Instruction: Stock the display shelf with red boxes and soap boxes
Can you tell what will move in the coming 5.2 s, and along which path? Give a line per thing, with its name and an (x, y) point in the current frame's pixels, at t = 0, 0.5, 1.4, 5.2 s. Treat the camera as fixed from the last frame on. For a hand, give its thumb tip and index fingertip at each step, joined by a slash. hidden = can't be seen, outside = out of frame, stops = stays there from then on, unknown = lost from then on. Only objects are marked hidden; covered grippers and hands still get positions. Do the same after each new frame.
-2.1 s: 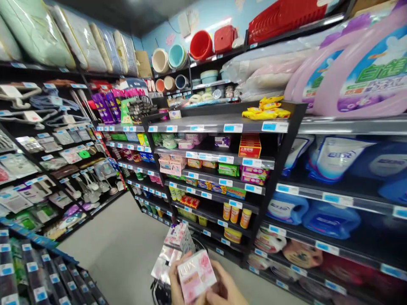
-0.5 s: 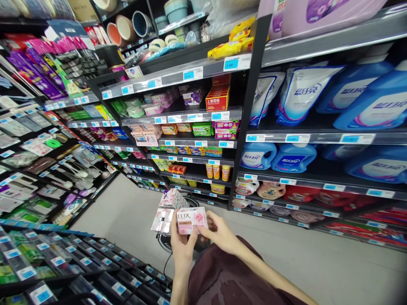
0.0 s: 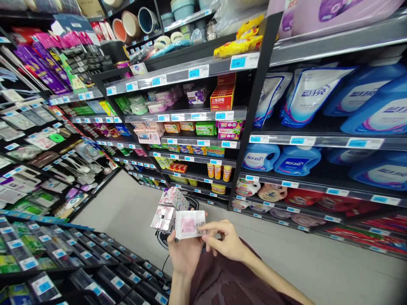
pink and white LUX soap box: (190, 224) (187, 222) (190, 221) (168, 103)
left hand: (174, 227)/(191, 210) (172, 225)/(191, 212) (197, 232)/(174, 217) (173, 227)/(178, 226)
right hand: (202, 237)/(195, 230) (201, 236)/(196, 236) (198, 231)/(198, 217) (166, 119)/(172, 105)

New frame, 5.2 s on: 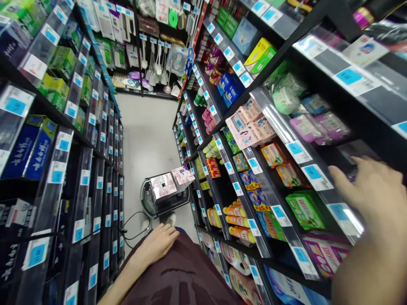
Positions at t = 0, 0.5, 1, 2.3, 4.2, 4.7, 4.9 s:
pink and white LUX soap box: hidden hidden hidden (182, 205) (189, 227) (184, 228) (177, 233)
pink and white LUX soap box: hidden hidden hidden hidden (162, 213) (165, 233) (162, 236)
left hand: (174, 236)/(177, 238) (168, 240)/(170, 240) (160, 254)/(166, 244) (171, 234)/(168, 219) (160, 218)/(166, 208) (171, 231)/(171, 221) (172, 233)/(170, 224)
right hand: (331, 171)/(349, 154) (241, 187)/(242, 166) (186, 172)/(190, 167) (184, 203)/(184, 201) (191, 225)/(189, 219) (179, 232)/(190, 221) (174, 241)/(181, 229)

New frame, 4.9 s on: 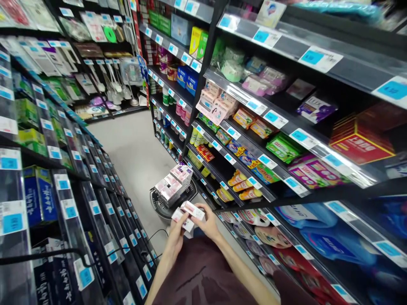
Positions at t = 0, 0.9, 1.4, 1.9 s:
pink and white LUX soap box: (193, 211) (262, 222) (287, 242) (276, 226)
pink and white LUX soap box: (182, 220) (243, 231) (277, 242) (262, 228)
left hand: (188, 213)/(185, 210) (250, 223)/(241, 216) (289, 236)/(278, 232) (265, 218)/(265, 222)
right hand: (193, 218)/(195, 207) (260, 228)/(262, 218) (289, 256)/(296, 245) (278, 236)/(280, 227)

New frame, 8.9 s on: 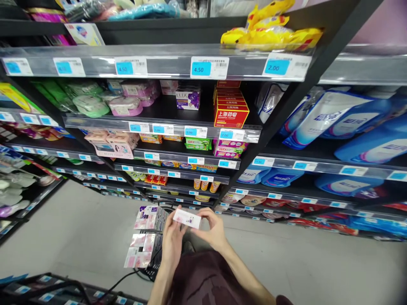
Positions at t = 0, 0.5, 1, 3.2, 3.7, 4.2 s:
pink and white LUX soap box: (187, 219) (188, 223) (194, 236) hidden hidden hidden
left hand: (176, 221)/(176, 212) (177, 228)/(175, 216) (184, 234)/(181, 224) (150, 249)/(158, 245) (168, 252)/(170, 247) (139, 264)/(126, 269)
right hand: (192, 231)/(197, 217) (197, 226)/(199, 215) (198, 222)/(200, 233) (156, 89)/(172, 94) unknown

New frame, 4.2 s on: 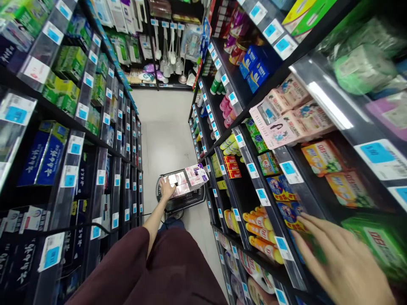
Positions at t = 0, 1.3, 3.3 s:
pink and white LUX soap box: (165, 183) (168, 176) (218, 245)
left hand: (174, 186)/(168, 177) (175, 180)/(172, 175) (184, 199)/(181, 184)
right hand: (298, 242)/(296, 221) (254, 269)/(248, 254) (212, 255)/(217, 250)

